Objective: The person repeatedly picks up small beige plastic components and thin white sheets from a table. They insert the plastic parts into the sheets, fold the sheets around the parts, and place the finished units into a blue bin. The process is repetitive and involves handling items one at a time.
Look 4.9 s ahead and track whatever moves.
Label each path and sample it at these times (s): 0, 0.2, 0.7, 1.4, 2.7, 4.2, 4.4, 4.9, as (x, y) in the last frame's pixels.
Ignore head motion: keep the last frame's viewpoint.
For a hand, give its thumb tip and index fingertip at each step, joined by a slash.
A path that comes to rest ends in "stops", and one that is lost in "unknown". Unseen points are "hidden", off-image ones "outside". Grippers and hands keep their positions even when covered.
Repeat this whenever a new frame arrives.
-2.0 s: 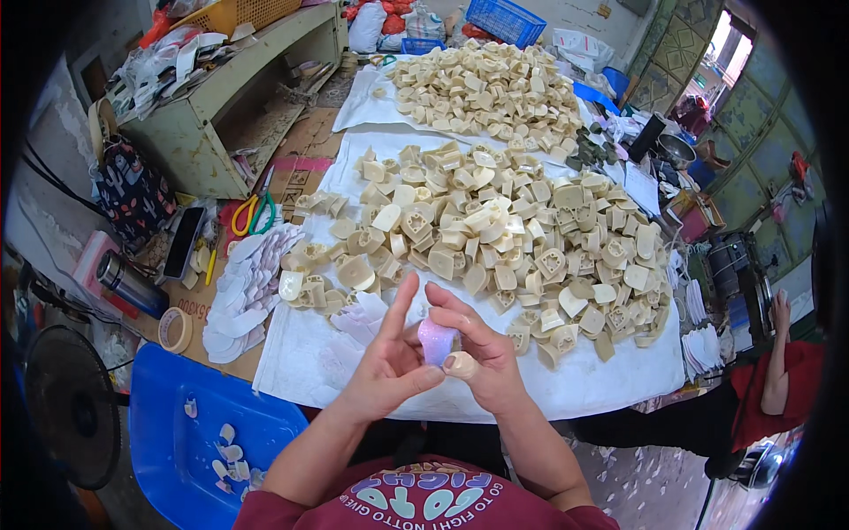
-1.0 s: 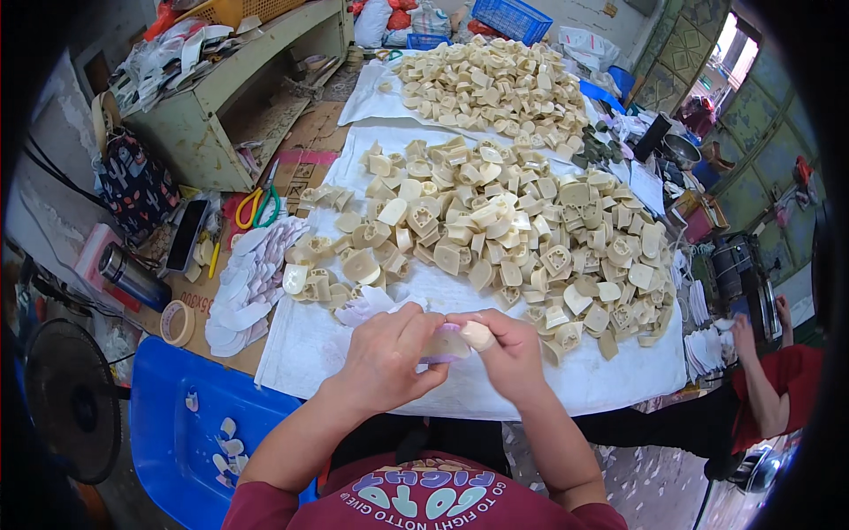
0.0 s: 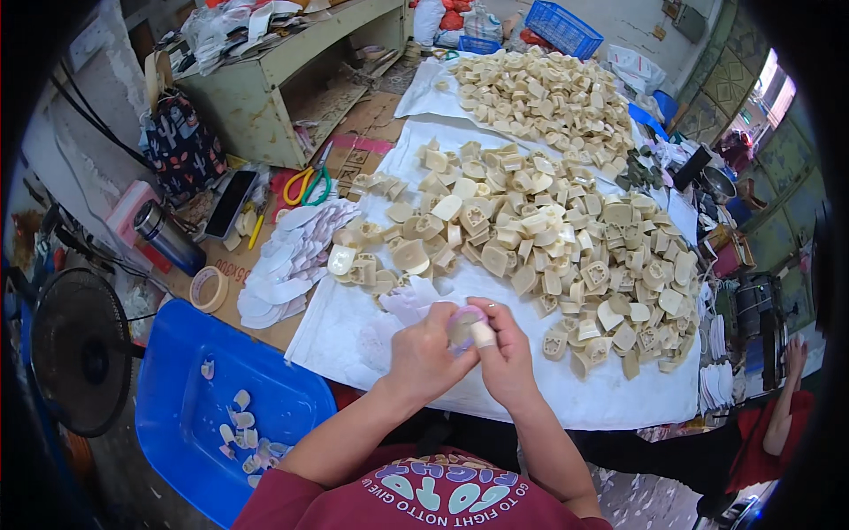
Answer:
beige plastic heel with lilac cover: (463, 327) (323, 343) hidden hidden hidden hidden hidden hidden
thin white and lilac sheet: hidden hidden hidden (451, 323) (363, 260) (525, 245) (487, 225) (469, 280)
beige plastic heel piece: hidden hidden hidden hidden hidden hidden (496, 269) (458, 342)
left hand: (473, 343)/(455, 311) (341, 350)/(325, 330) (401, 386)/(396, 365) (439, 314)/(451, 305) (323, 262)/(348, 243) (507, 235)/(518, 252) (472, 217)/(493, 231) (449, 270)/(467, 263)
right hand: (469, 333)/(467, 302) (436, 353)/(439, 322) (424, 343)/(421, 335) (559, 357)/(555, 329) (451, 314)/(444, 296) (521, 329)/(534, 299) (535, 321)/(555, 291) (466, 363)/(476, 327)

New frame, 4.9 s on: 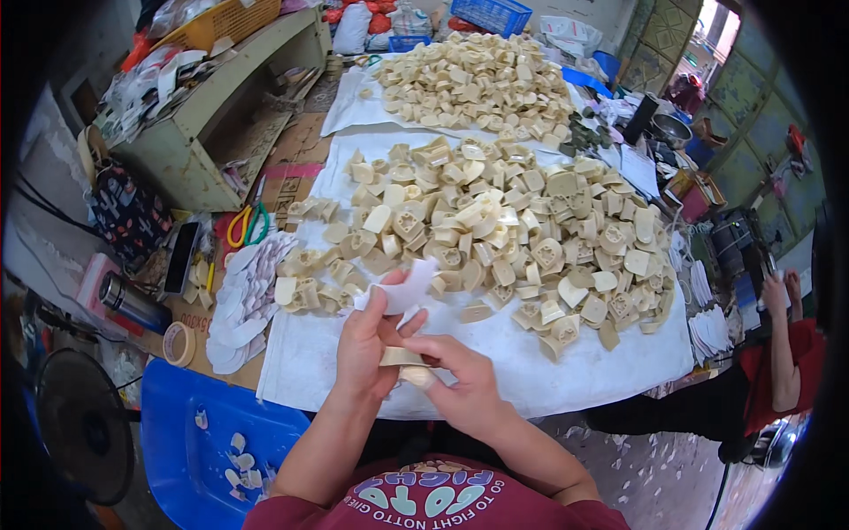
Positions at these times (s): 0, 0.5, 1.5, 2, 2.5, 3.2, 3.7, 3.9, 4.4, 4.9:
thin white and lilac sheet: (402, 291) (404, 335) (420, 353) (426, 360) (433, 328) (467, 337) (449, 345) (440, 344) (429, 335) (429, 341)
beige plastic heel piece: (402, 356) (432, 365) (444, 347) (438, 354) (442, 339) (442, 368) (435, 337) (437, 342) (441, 352) (441, 336)
left hand: (376, 287)/(399, 274) (379, 322)/(413, 307) (425, 344)/(437, 338) (430, 347)/(443, 314) (426, 338)/(431, 329) (429, 387)/(427, 380) (428, 353)/(434, 345) (435, 346)/(433, 337) (439, 342)/(435, 334) (434, 343)/(430, 316)
right hand: (415, 375)/(415, 339) (444, 374)/(450, 349) (457, 366)/(454, 345) (452, 362)/(449, 340) (440, 356)/(446, 340) (480, 352)/(464, 322) (454, 360)/(448, 331) (452, 350)/(452, 327) (451, 350)/(446, 334) (453, 342)/(451, 332)

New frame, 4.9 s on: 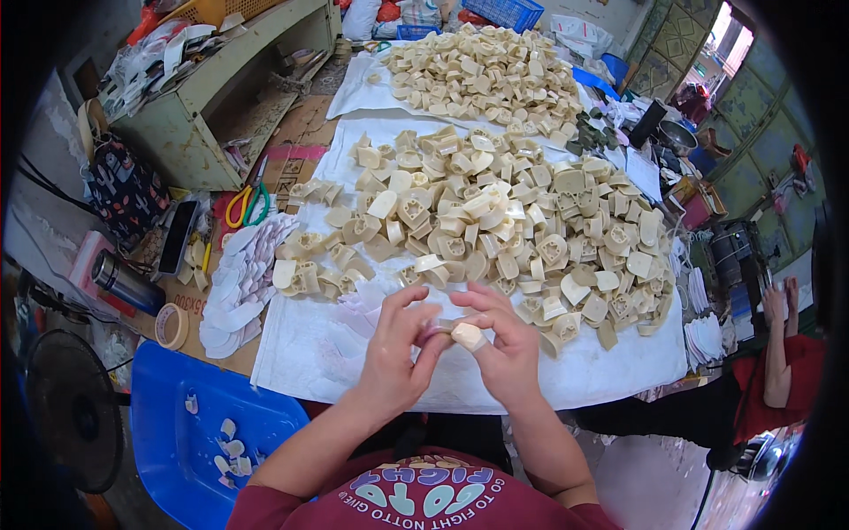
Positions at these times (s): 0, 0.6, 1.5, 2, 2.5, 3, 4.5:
thin white and lilac sheet: (435, 331) (437, 329) (435, 334) (434, 360) (441, 360) (437, 343) hidden
beige plastic heel piece: (447, 327) (430, 341) (443, 337) (440, 349) (443, 347) (434, 327) hidden
left hand: (440, 334)/(437, 306) (419, 318)/(418, 278) (438, 362)/(412, 273) (423, 371)/(439, 322) (442, 359)/(431, 330) (445, 337)/(418, 321) (332, 366)/(329, 369)
right hand: (460, 334)/(458, 323) (443, 342)/(428, 308) (439, 357)/(431, 305) (460, 338)/(445, 329) (467, 329)/(447, 322) (457, 311)/(439, 299) (373, 380)/(364, 367)

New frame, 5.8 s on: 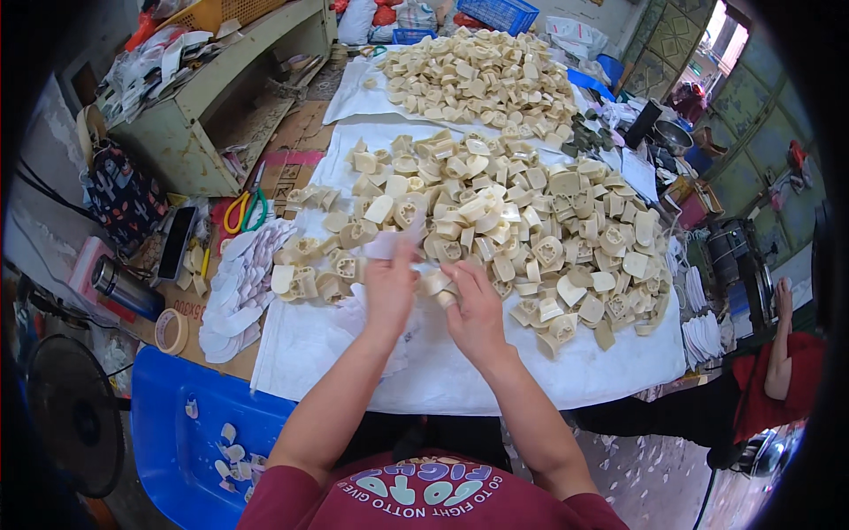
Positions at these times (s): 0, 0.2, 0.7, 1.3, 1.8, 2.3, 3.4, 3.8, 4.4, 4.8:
thin white and lilac sheet: (395, 242) (451, 235) (411, 244) (423, 325) (419, 320) (401, 341) (430, 354) (439, 358) (432, 319) (433, 341)
beige plastic heel piece: (432, 281) (461, 280) (431, 289) (483, 278) (455, 350) (431, 373) (439, 342) (435, 350) (443, 328) (446, 337)
left hand: (404, 240)/(413, 241) (444, 233)/(454, 250) (407, 241)/(433, 256) (404, 311)/(429, 300) (392, 315)/(419, 298) (390, 342)/(426, 309) (421, 346)/(433, 334) (426, 350)/(436, 297) (429, 328)/(429, 319) (431, 348)/(430, 338)
right hand: (452, 296)/(446, 266) (467, 291)/(468, 266) (473, 295)/(480, 263) (489, 296)/(466, 271) (458, 359)/(467, 331) (451, 377)/(451, 360) (453, 356)/(453, 336) (455, 359)/(448, 343) (437, 341)/(445, 329) (445, 352)/(453, 330)

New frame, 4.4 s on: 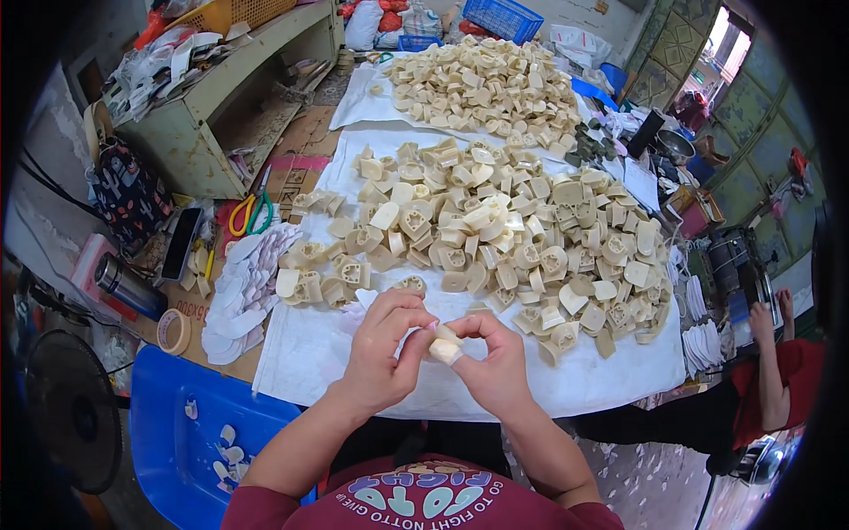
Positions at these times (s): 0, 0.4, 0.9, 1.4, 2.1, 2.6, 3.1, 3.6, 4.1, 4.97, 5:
thin white and lilac sheet: (435, 327) (436, 349) (459, 356) (450, 350) (425, 345) (424, 353) (427, 342) (429, 332) (432, 344) (443, 340) (442, 338)
beige plastic heel piece: (446, 337) (449, 345) (442, 375) (439, 341) (437, 352) (426, 337) (436, 350) (436, 333) (440, 342) (443, 353) (442, 353)
left hand: (432, 336)/(432, 327) (434, 356)/(433, 347) (423, 391)/(433, 384) (428, 358)/(432, 348) (438, 350)/(431, 338) (409, 326)/(428, 296) (420, 320)/(410, 281) (415, 326)/(420, 287) (430, 364)/(410, 289) (429, 368)/(437, 329) (431, 368)/(436, 330)
right hand: (440, 349)/(447, 337) (447, 360)/(455, 339) (488, 364)/(469, 345) (450, 366)/(449, 336) (453, 352)/(455, 340) (451, 354)/(448, 322) (437, 332)/(424, 305) (439, 346)/(430, 314) (436, 362)/(430, 316) (459, 337)/(448, 332) (458, 336)/(447, 331)

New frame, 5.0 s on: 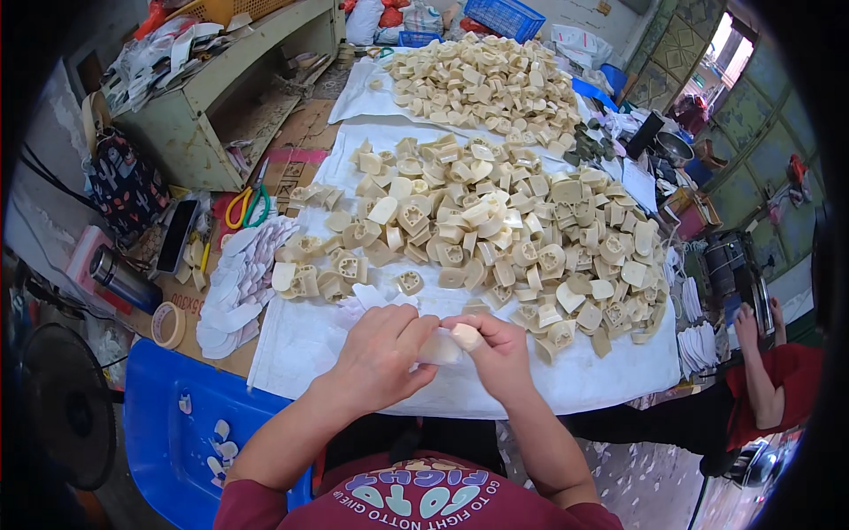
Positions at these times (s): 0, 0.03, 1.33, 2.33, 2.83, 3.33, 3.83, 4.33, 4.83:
thin white and lilac sheet: (440, 335) (440, 333) (430, 344) (414, 350) hidden hidden hidden hidden hidden
beige plastic heel piece: (440, 348) (440, 349) (432, 327) (416, 345) hidden hidden hidden hidden hidden
thin white and lilac sheet: hidden hidden hidden hidden (354, 369) (339, 373) (374, 347) (386, 310) (399, 314)
beige plastic heel piece: (475, 307) (475, 307) (475, 307) (475, 307) (475, 307) (475, 307) (475, 307) (468, 320) (457, 337)
left hand: (426, 363)/(435, 324) (428, 363)/(434, 325) (448, 339)/(419, 314) (398, 315)/(429, 335) (233, 395)/(239, 410) (319, 366)/(314, 336) (374, 368)/(358, 343) (367, 320)/(376, 310) (378, 307)/(388, 299)
right hand: (457, 333)/(446, 328) (456, 332)/(445, 326) (447, 324)/(432, 296) (412, 366)/(415, 325) (399, 347)/(395, 327) (377, 376)/(368, 368) (418, 360)/(417, 347) (471, 323)/(460, 301) (458, 347)/(460, 318)

